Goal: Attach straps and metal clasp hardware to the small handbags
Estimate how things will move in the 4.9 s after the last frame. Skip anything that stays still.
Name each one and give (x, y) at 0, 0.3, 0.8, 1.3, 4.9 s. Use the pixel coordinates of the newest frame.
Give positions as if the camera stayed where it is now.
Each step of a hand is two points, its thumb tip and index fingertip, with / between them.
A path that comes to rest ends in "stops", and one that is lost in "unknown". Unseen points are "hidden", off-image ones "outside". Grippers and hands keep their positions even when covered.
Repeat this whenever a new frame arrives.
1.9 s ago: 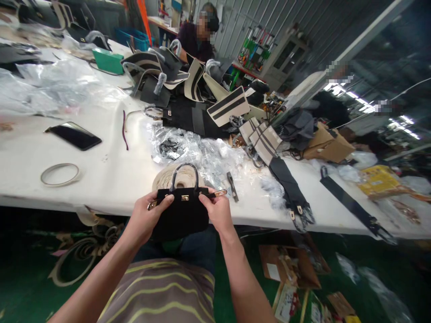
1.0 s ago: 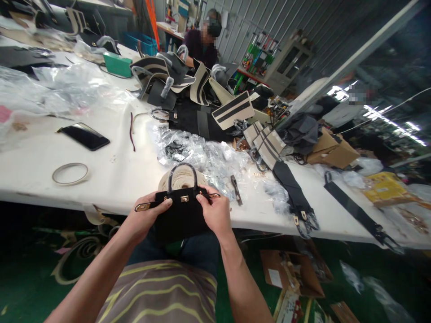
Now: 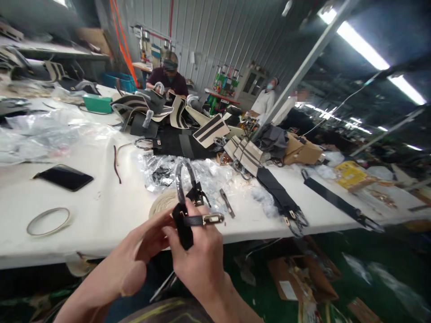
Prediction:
black and beige handbag panel with handles: (183, 224) (195, 252) (182, 279) (179, 243) (178, 206)
left hand: (149, 274)/(179, 213) (142, 201)/(134, 171) (122, 307)/(140, 256) (162, 218)/(161, 226) (163, 209)/(165, 202)
right hand: (168, 229)/(184, 196) (222, 223)/(223, 202) (226, 237)/(216, 229) (198, 210)/(198, 209) unknown

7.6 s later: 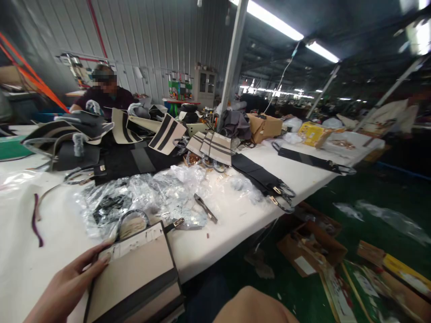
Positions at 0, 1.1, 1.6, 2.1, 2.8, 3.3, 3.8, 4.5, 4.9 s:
black and beige handbag panel with handles: (133, 274) (136, 263) (134, 284) (136, 259) (134, 286) (122, 298) (120, 302) (120, 289) (121, 297)
small metal clasp backing plate: hidden hidden hidden hidden (124, 216) (120, 265) (124, 263) (119, 266) (127, 263)
left hand: (111, 250)/(109, 246) (113, 256)/(112, 245) (105, 259)/(112, 246) (104, 264)/(115, 245) (101, 265)/(111, 247) (98, 270)/(109, 251) (100, 274)/(101, 259) (116, 265)/(123, 252) (118, 269)/(130, 252)

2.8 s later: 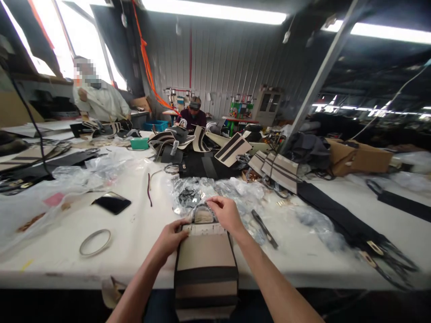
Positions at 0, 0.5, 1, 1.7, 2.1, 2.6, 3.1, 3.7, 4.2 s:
black and beige handbag panel with handles: (205, 258) (201, 260) (202, 262) (199, 254) (200, 259) (205, 266) (206, 269) (204, 268) (202, 266)
small metal clasp backing plate: (207, 203) (204, 236) (205, 236) (203, 236) (205, 237) (206, 235) stops
left hand: (190, 230)/(191, 222) (187, 233)/(190, 224) (192, 235)/(189, 226) (196, 236)/(199, 229) (199, 239)/(203, 231) (201, 243)/(205, 233) stops
right hand: (208, 202)/(206, 203) (209, 237)/(204, 239) (210, 236)/(207, 240) (208, 237)/(206, 240) (209, 236)/(206, 239) (210, 232)/(209, 233) (209, 232)/(204, 234) (210, 232)/(201, 233) (212, 239)/(201, 238)

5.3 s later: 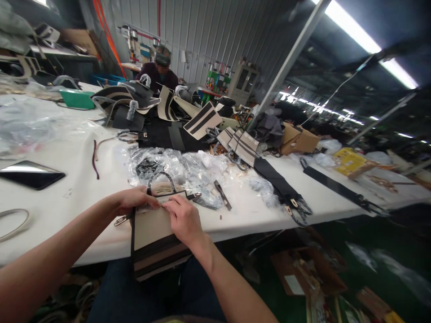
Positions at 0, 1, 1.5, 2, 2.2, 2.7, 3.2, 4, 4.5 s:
black and beige handbag panel with handles: (156, 233) (164, 229) (161, 228) stops
metal pliers: (222, 195) (237, 198) (172, 196) (162, 196) (161, 195) (162, 195) (163, 193) (162, 200) (164, 198)
right hand: (168, 208)/(161, 207) (247, 172)/(246, 185) (181, 172)/(182, 196) (171, 171)/(176, 194) (169, 169)/(174, 192) (170, 168)/(178, 191) (174, 163)/(179, 186) (173, 166)/(180, 190) (166, 160)/(174, 179)

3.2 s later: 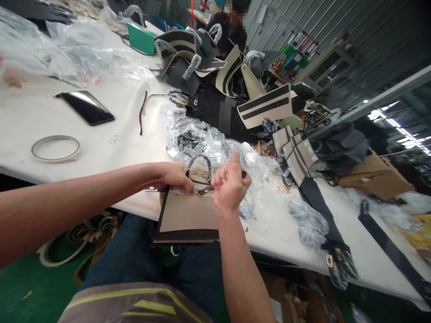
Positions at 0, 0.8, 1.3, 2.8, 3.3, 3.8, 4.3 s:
black and beige handbag panel with handles: (189, 214) (187, 216) (187, 217) hidden (190, 220) (182, 221) (190, 221)
metal pliers: (211, 188) (210, 196) (207, 191) (209, 191) (212, 186) (204, 198) (221, 200)
right hand: (238, 155)/(229, 185) (238, 161)/(230, 192) (226, 146)/(223, 173) (237, 156)/(228, 186) (227, 137)/(229, 166) (234, 172)/(223, 199) (258, 170)/(240, 196)

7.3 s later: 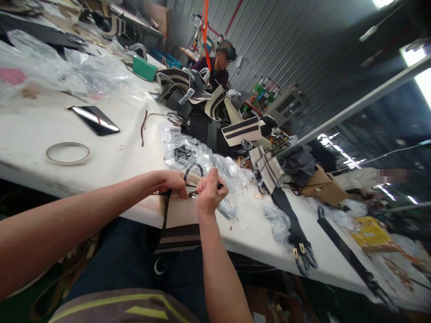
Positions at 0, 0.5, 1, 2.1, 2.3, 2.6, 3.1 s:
black and beige handbag panel with handles: (182, 220) (185, 217) (190, 217) (190, 218) (192, 218) (194, 231) (189, 214)
metal pliers: (198, 192) (207, 192) (224, 202) (250, 203) stops
small metal clasp backing plate: (195, 192) (195, 192) (195, 192) (198, 199) (200, 199) (201, 213) (197, 190)
left hand: (189, 198)/(192, 194) (190, 199)/(195, 194) (189, 199)/(193, 196) (198, 204)/(195, 202) (201, 203)/(199, 201) (197, 210)/(190, 207) (196, 181)/(185, 183)
right hand: (220, 168)/(211, 189) (230, 174)/(219, 193) (239, 167)/(237, 187) (211, 203)/(206, 196) (213, 203)/(209, 194) (218, 216)/(212, 202) (211, 191)/(210, 182)

